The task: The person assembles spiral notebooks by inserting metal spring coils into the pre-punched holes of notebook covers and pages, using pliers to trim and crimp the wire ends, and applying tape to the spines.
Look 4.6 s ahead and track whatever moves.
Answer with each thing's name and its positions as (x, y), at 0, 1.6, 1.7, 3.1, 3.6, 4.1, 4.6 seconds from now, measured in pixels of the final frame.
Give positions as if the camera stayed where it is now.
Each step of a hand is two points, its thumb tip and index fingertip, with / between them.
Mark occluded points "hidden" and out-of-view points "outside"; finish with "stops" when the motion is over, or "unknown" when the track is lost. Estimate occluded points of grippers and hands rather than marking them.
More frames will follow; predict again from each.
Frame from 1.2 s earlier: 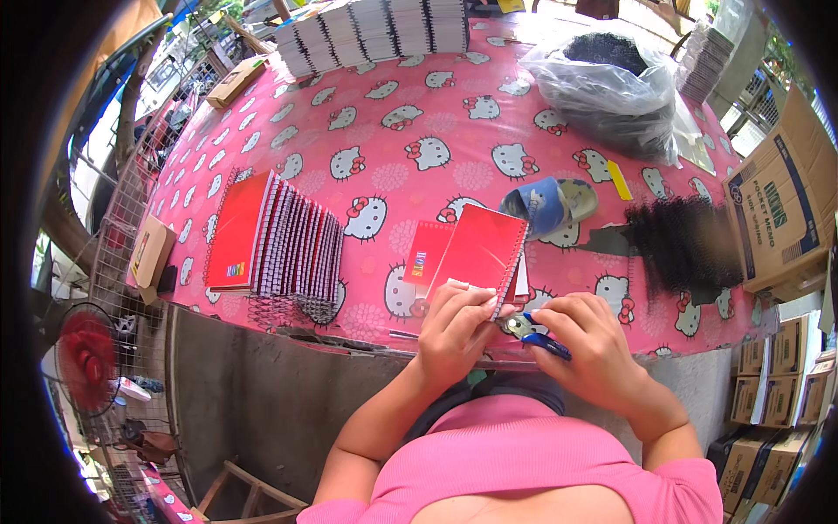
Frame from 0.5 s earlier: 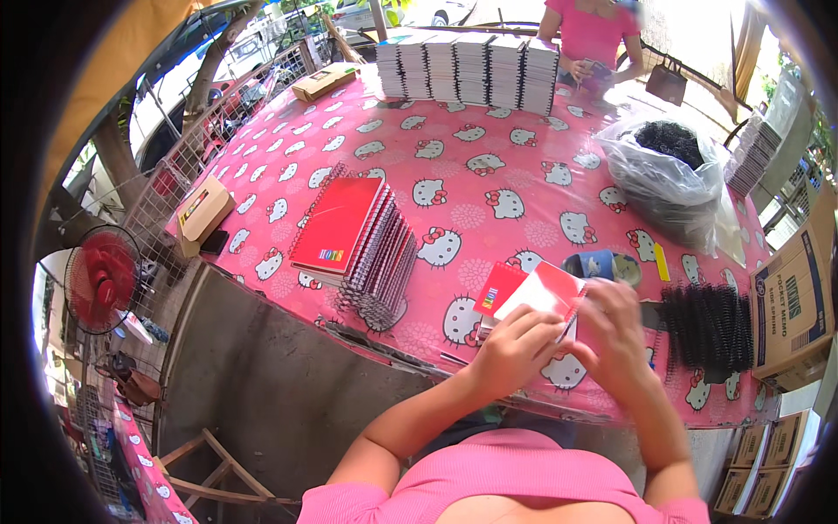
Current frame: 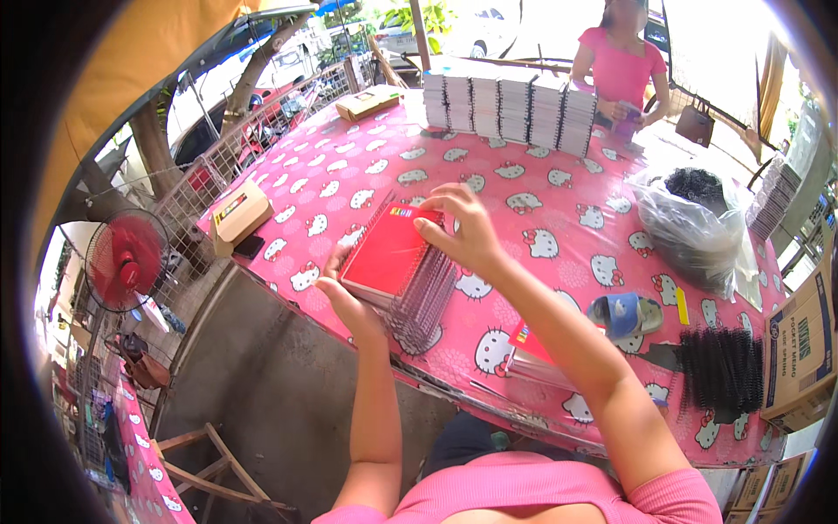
blue slide sandal: (625, 314) (625, 314) (625, 314) (625, 314) (625, 314) (625, 314) (669, 327)
red notebook: (532, 342) (557, 339) (552, 340) (557, 342) (559, 341) (554, 342) (568, 341)
black spiral coil: hidden hidden hidden (624, 355) (621, 356) (600, 357) (627, 358)
left hand: (311, 276)/(336, 246) (567, 341)/(574, 332) (563, 343)/(570, 333) (584, 353)/(579, 336) (584, 349)/(580, 335) (573, 351)/(574, 333) (593, 346)/(585, 325)
right hand: (426, 217)/(429, 197) (602, 379)/(612, 364) (615, 398)/(622, 381) (628, 358)/(634, 343) (622, 358)/(625, 348) (610, 348)/(617, 322) (639, 324)/(643, 312)

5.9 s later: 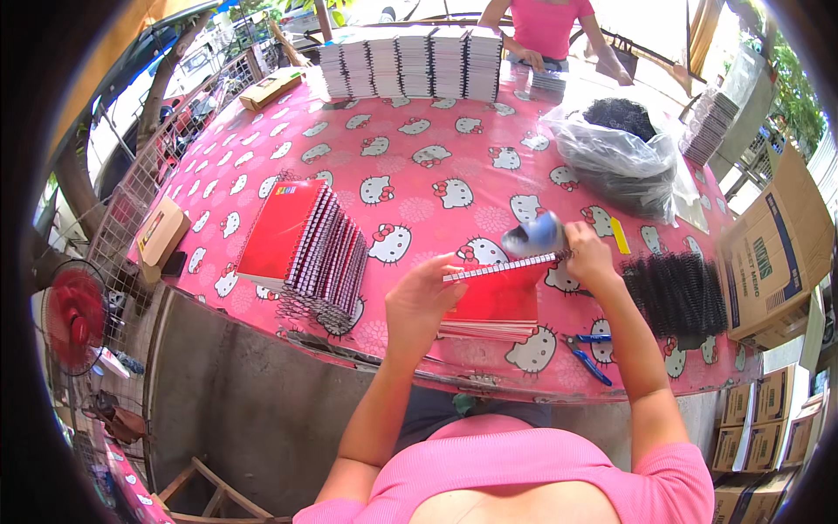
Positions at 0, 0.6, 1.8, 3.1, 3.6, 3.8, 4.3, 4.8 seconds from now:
blue-handled pliers: (585, 351) (567, 356) (583, 344) stops
red notebook: (498, 288) (486, 289) (273, 231) stops
red notebook: (490, 316) (490, 316) (499, 293) (491, 286) stops
black spiral coil: (500, 267) (504, 296) (300, 233) stops
black spiral coil: hidden hidden hidden (592, 292) (568, 292) (564, 289) (549, 284) (541, 284)
left hand: (457, 287)/(449, 263) (496, 332)/(493, 315) (210, 254)/(191, 243) (521, 285)/(515, 274) (525, 287)/(516, 276) (526, 285)/(518, 273) (520, 287)/(514, 275) (519, 289)/(515, 278)
right hand: (570, 253)/(565, 231) (556, 371)/(564, 340) (531, 285)/(549, 264) (600, 283)/(603, 264) (563, 295)/(553, 278) (562, 290)/(550, 272) (542, 284)/(554, 274) (534, 284)/(546, 280)

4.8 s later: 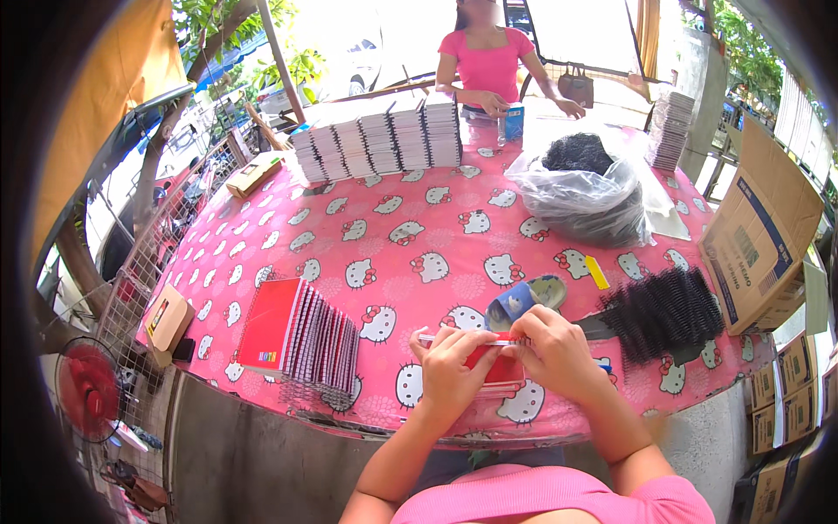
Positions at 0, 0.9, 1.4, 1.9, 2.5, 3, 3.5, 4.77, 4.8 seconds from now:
blue slide sandal: (525, 301) (553, 312) (518, 297) stops
red notebook: (479, 348) (487, 349) (487, 351) (496, 345) (478, 352) (471, 349) (336, 383) (266, 323) (266, 323)
black spiral coil: (516, 342) (549, 351) (498, 339) (501, 329) (493, 338) (461, 344) hidden hidden hidden
left hand: (498, 349)/(492, 339) (508, 348)/(489, 335) (472, 342)/(454, 323) (457, 343)/(454, 326) (463, 347)/(462, 330) (461, 347)/(454, 335) (337, 387)/(299, 370) (260, 494)/(241, 451) (281, 486)/(268, 441)
right hand: (509, 343)/(520, 337) (564, 316)/(558, 286) (540, 314)/(535, 292) (545, 300)/(541, 271) (462, 352)/(454, 326) (460, 345)/(463, 336) (343, 381)/(315, 379) (535, 316)/(538, 314) (535, 323)/(539, 320)

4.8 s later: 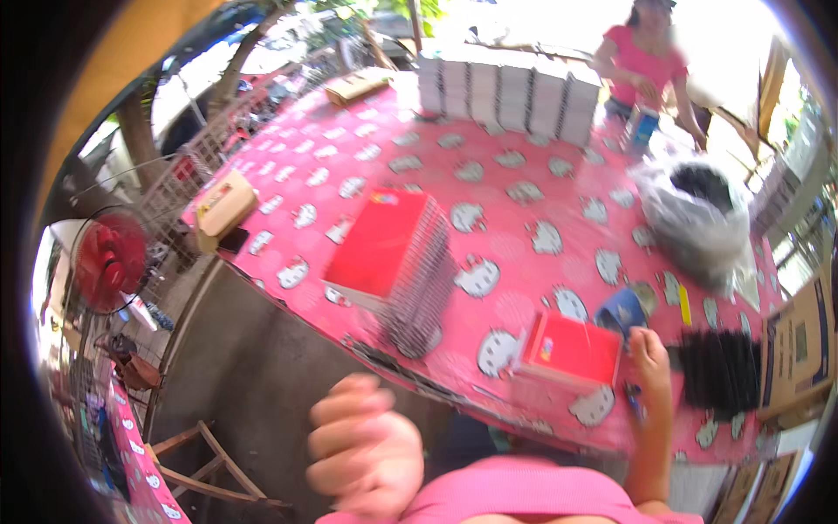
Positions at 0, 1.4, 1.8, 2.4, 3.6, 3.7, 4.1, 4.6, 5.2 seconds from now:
blue-handled pliers: (635, 400) (635, 400) (635, 400) (635, 400) (635, 400) (635, 400) (635, 400) (635, 400) (602, 415)
blue slide sandal: (626, 309) (626, 309) (626, 309) (626, 309) (641, 331) (656, 310) (612, 298) (638, 312) (639, 314)
red notebook: (574, 348) (558, 350) (557, 351) (562, 351) (573, 347) (580, 344) (582, 340) (582, 338) (565, 341)
black spiral coil: hidden (646, 353) (636, 371) (625, 365) (625, 369) (635, 359) (607, 342) (607, 338) (593, 344)
left hand: (366, 466)/(371, 409) (599, 357)/(597, 348) (602, 365)/(597, 350) (592, 363)/(592, 347) (591, 354)/(589, 331) (589, 346)/(588, 324) (563, 331)/(558, 308) (567, 361)/(579, 353) (564, 378)/(571, 360)
right hand: (624, 331)/(623, 329) (659, 355)/(659, 341) (629, 375)/(632, 357) (619, 361)/(626, 354) (638, 332)/(645, 307) (639, 330)/(645, 305) (624, 321)/(623, 295) (645, 354)/(662, 320) (594, 428)/(609, 396)

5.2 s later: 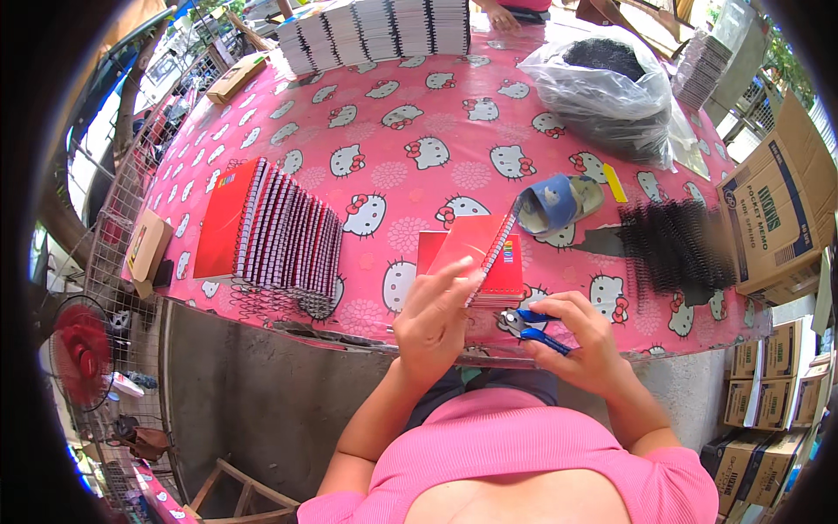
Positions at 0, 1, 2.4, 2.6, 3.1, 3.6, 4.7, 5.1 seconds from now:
blue-handled pliers: (532, 329) (592, 290) stops
red notebook: (474, 253) (217, 216) (228, 217) stops
red notebook: (498, 272) (498, 272) (498, 272) (500, 271) (488, 265) (491, 270) (488, 264) (482, 263)
black spiral coil: (496, 249) (251, 209) hidden hidden hidden hidden hidden hidden
black spiral coil: hidden hidden hidden hidden hidden hidden (575, 256) (549, 260)
left hand: (476, 295)/(470, 274) (180, 251)/(180, 263) (446, 228)/(441, 190) (396, 244)/(369, 216) (441, 277)/(386, 225) (477, 267)/(474, 254) (507, 272)/(493, 256) (504, 269)/(494, 253)
right hand: (531, 344)/(537, 304) (569, 285)/(582, 260) (509, 265)/(530, 231) (533, 263)/(543, 245) (521, 273)/(539, 260) (525, 272)/(547, 239) (554, 260)/(551, 242) (536, 264)/(535, 249)

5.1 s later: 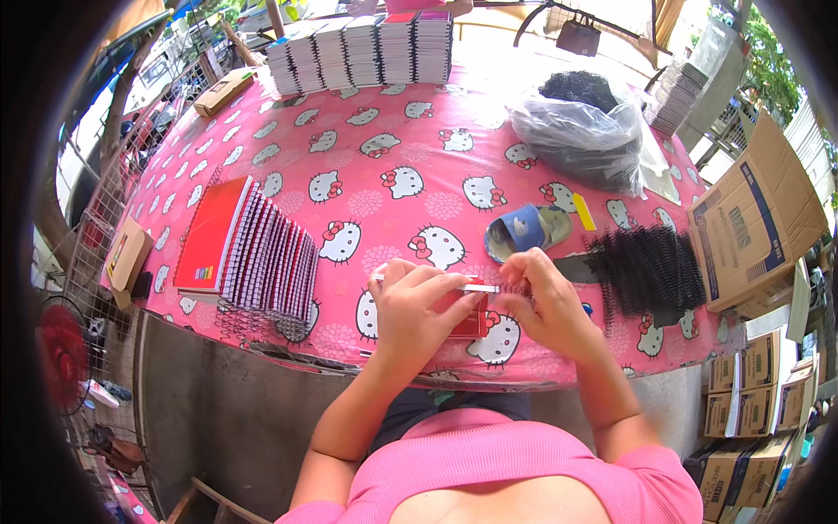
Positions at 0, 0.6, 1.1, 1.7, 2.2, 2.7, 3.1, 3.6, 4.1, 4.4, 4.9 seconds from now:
blue slide sandal: (528, 231) (529, 232) (549, 232) (460, 232) (488, 234) stops
red notebook: (448, 292) (452, 298) (453, 301) (441, 299) (447, 291) (426, 315) (431, 327) (276, 295) (216, 236) (208, 244) (208, 244)
red notebook: (465, 318) (465, 318) (465, 318) (465, 318) (465, 318) (465, 318) (465, 318) (465, 318) (465, 318) (465, 318) (460, 289)
black spiral coil: (516, 288) (526, 300) (509, 302) (457, 289) (454, 280) (432, 309) (371, 284) (243, 226) hidden hidden hidden
left hand: (473, 297)/(463, 281) (469, 304)/(460, 277) (468, 303)/(448, 283) (405, 290)/(391, 266) (411, 292)/(405, 274) (421, 318)/(422, 299) (425, 326)/(409, 308) (173, 367)/(147, 338) (162, 267)/(189, 250) (153, 464)/(120, 427) (382, 297)/(328, 255)
right hand: (503, 292)/(502, 278) (552, 246)/(550, 204) (533, 254)/(535, 220) (484, 253)/(472, 212) (490, 269)/(488, 211) (441, 326)/(436, 301) (451, 330)/(441, 313) (299, 236)/(271, 179) (233, 182)/(237, 176) (456, 247)/(469, 235) (482, 296)/(502, 281)

